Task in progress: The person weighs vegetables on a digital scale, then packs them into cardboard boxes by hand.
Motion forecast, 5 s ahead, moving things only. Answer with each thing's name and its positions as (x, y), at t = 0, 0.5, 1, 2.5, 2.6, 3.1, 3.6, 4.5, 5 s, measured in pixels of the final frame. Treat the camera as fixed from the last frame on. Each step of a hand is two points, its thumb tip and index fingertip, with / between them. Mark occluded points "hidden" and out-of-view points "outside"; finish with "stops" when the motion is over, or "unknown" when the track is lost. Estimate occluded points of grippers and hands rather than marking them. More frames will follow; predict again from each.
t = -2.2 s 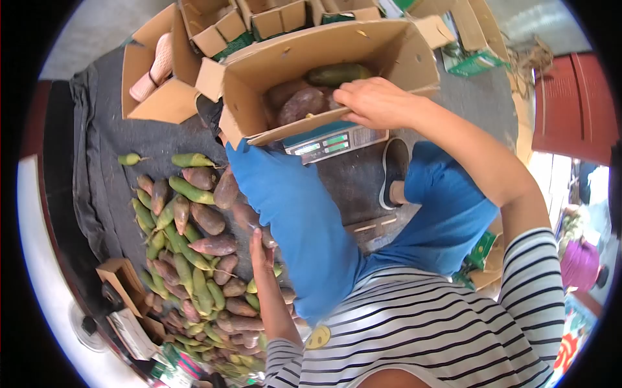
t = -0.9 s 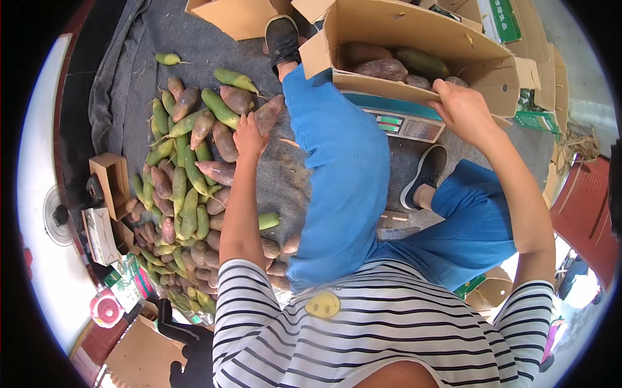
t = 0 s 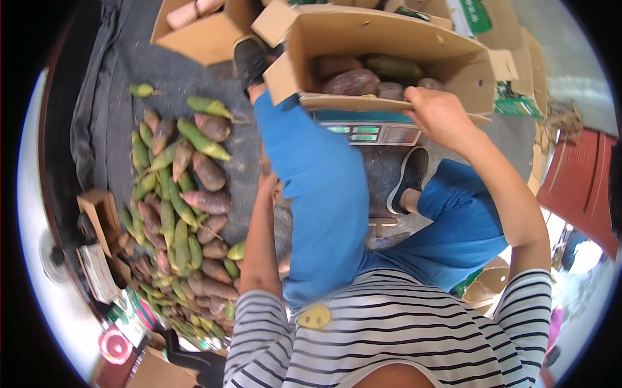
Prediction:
large reddish-brown sweet potato: (266, 161) (202, 116) (416, 71) (416, 71) (416, 71) (416, 71) (416, 71) hidden hidden
green-printed cardboard box with open end flaps: (387, 64) (387, 64) (387, 64) (397, 71) (398, 64) (483, 124) (500, 238) (525, 243) (525, 243)
left hand: (279, 166)/(274, 168) (265, 162)/(206, 118) (445, 80)/(450, 24) (399, 120)/(406, 105) (400, 119)/(405, 106) (480, 158)/(487, 155) (557, 238)/(561, 235) (402, 157)/(403, 138) (407, 161)/(409, 139)
right hand: (410, 112)/(417, 102) (415, 113)/(416, 103) (416, 119)/(412, 108) (433, 40)/(430, 32) (419, 42)/(422, 32) (505, 117)/(507, 111) (500, 257)/(496, 259) (530, 145)/(534, 140) (524, 103)/(530, 107)

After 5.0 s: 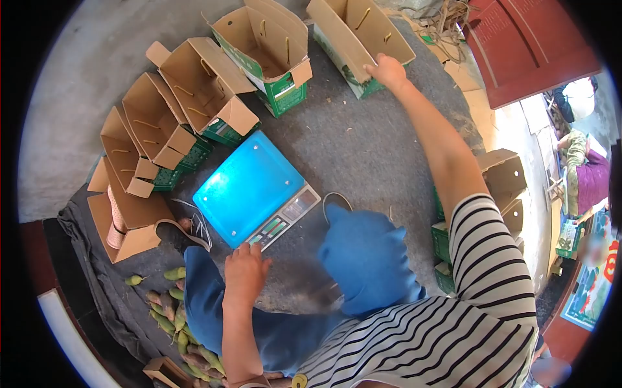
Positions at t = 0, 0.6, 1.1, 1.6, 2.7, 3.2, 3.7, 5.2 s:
green-printed cardboard box with yellow handles: (360, 44) (412, 155) (333, 128) (224, 182) stops
green radish: (267, 357) (267, 357) (267, 357) (267, 357) (267, 357) (267, 354) (246, 346) hidden
left hand: (268, 263)/(258, 248) (262, 265)/(252, 253) (265, 269)/(253, 260) (272, 274)/(260, 263) (295, 350)/(282, 350) (278, 338)/(268, 331) (255, 339)/(241, 341) (290, 350)/(280, 348)
right hand: (368, 69)/(380, 61) (417, 198)/(424, 191) (374, 212)/(371, 197) (248, 227)/(240, 215) (234, 235)/(228, 224) (232, 239)/(227, 229) (236, 236)/(232, 228) (234, 238)/(226, 229)

